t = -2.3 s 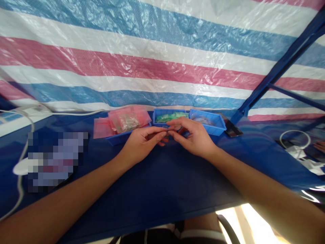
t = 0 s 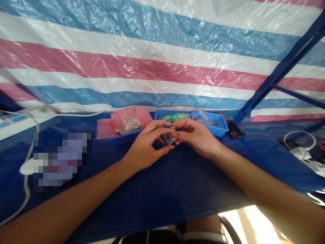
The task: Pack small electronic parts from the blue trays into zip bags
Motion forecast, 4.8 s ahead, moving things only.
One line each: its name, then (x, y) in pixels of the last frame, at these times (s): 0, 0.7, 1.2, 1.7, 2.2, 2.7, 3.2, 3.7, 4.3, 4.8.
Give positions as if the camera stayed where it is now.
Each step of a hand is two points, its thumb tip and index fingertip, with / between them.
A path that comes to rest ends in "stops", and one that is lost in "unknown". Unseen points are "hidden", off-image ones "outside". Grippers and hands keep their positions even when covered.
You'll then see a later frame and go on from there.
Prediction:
left hand: (173, 146)/(175, 133) (173, 144)/(174, 129) (168, 134)/(165, 137) (167, 136)/(168, 130) (163, 134)/(168, 133) (166, 135)/(168, 133) (174, 142)/(173, 135) (168, 137)/(172, 132) (169, 139)/(169, 122) (172, 145)/(172, 125)
right hand: (173, 136)/(174, 127) (174, 132)/(171, 126) (172, 133)/(171, 137) (173, 134)/(170, 132) (177, 131)/(169, 130) (171, 134)/(173, 125) (170, 136)/(173, 132) (171, 133)/(170, 129) (169, 145)/(164, 139) (170, 145)/(164, 141)

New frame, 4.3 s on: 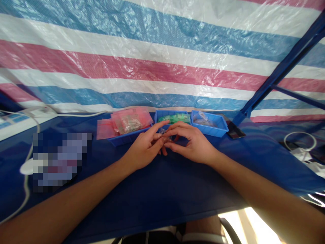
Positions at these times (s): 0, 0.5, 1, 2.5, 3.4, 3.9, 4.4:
blue plastic tray: (210, 125) (210, 125) (210, 125) (210, 125) (211, 123) (229, 148) (180, 142)
bunch of clear zip bags: (207, 120) (207, 120) hidden hidden (207, 119) (212, 151) (166, 158)
small clear zip bag: (167, 138) (167, 138) (179, 126) hidden hidden hidden hidden
left hand: (168, 140)/(169, 122) (171, 145)/(172, 126) (173, 142)/(174, 128) (171, 141)/(174, 133) (178, 164)/(185, 151) (180, 180)/(182, 128) (180, 175)/(181, 132)
right hand: (168, 145)/(163, 139) (169, 145)/(164, 141) (180, 125)/(178, 124) (188, 119)/(182, 119) (216, 133)/(211, 109) (226, 160)/(220, 106) (169, 143)/(174, 97)

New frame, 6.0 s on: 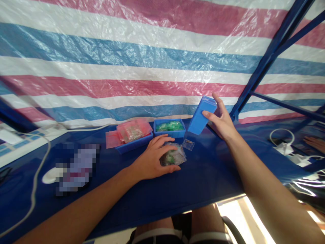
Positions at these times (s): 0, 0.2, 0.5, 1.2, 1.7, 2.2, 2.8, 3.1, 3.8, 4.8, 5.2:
blue plastic tray: (202, 116) (206, 113) (202, 119) (202, 127) (198, 129) (198, 135) stops
blue plastic tray: (170, 129) (170, 129) (170, 129) (170, 129) (170, 129) (168, 128) (171, 122) (180, 118) (211, 141) (194, 109) (177, 114)
bunch of green zip bags: (170, 126) (170, 126) (170, 126) (170, 126) (170, 126) (168, 126) (171, 120) (182, 113) (206, 142) (188, 159) (188, 159)
bunch of clear zip bags: (173, 157) (174, 156) (173, 155) (174, 156) (175, 157) (178, 160) (178, 161) (178, 160) (178, 159) (171, 159) hidden
left hand: (179, 171)/(179, 150) (178, 166)/(178, 149) (177, 162)/(177, 150) (175, 157)/(177, 150) (176, 160)/(179, 149) (177, 162)/(180, 151) (177, 162)/(180, 151) (176, 162)/(180, 151) (179, 165)/(177, 138) (178, 172)/(180, 145) (178, 172)/(181, 145)
right hand: (204, 113)/(214, 93) (204, 114)/(221, 91) (203, 123)/(209, 102) (209, 139)/(207, 119) (192, 131)/(190, 119) (180, 137)/(183, 131) (180, 132)/(187, 125) (193, 127)/(204, 120) (218, 148)/(213, 116) (203, 89)/(197, 82) (184, 99)/(179, 90)

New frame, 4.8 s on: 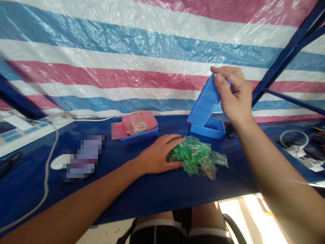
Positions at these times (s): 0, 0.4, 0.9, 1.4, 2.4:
blue plastic tray: (206, 102) (185, 107) (175, 117) (173, 121) (174, 123)
bunch of pink zip bags: (136, 125) (136, 125) (136, 125) (136, 125) (144, 122)
bunch of clear zip bags: (175, 153) hidden hidden hidden (162, 151)
left hand: (182, 167)/(186, 140) (182, 166)/(186, 140) (183, 166)/(186, 142) (183, 166)/(186, 141) (145, 123)/(136, 110)
right hand: (217, 79)/(211, 72) (194, 91)/(189, 82) (185, 119)/(183, 116) (187, 125)/(181, 124) (185, 128)/(182, 123)

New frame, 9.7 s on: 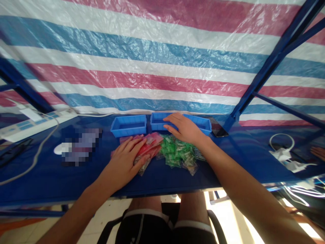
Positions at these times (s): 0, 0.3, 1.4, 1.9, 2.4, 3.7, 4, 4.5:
bunch of pink zip bags: (142, 149) (141, 149) (138, 160) stops
small clear zip bag: hidden hidden hidden (168, 132) (168, 127) (184, 113) (181, 119) hidden
left hand: (146, 157)/(147, 139) (144, 158)/(144, 141) (163, 122)/(166, 115) (164, 129)/(169, 127) (166, 129)/(169, 119) (164, 128)/(166, 114) (164, 127)/(168, 117) (162, 127)/(168, 118)
right hand: (167, 127)/(162, 121) (178, 154)/(169, 131) (167, 123)/(166, 123) (165, 141)/(165, 138) (170, 126)/(167, 125) (187, 116)/(184, 113) (180, 121)/(180, 119) (166, 142)/(164, 133)

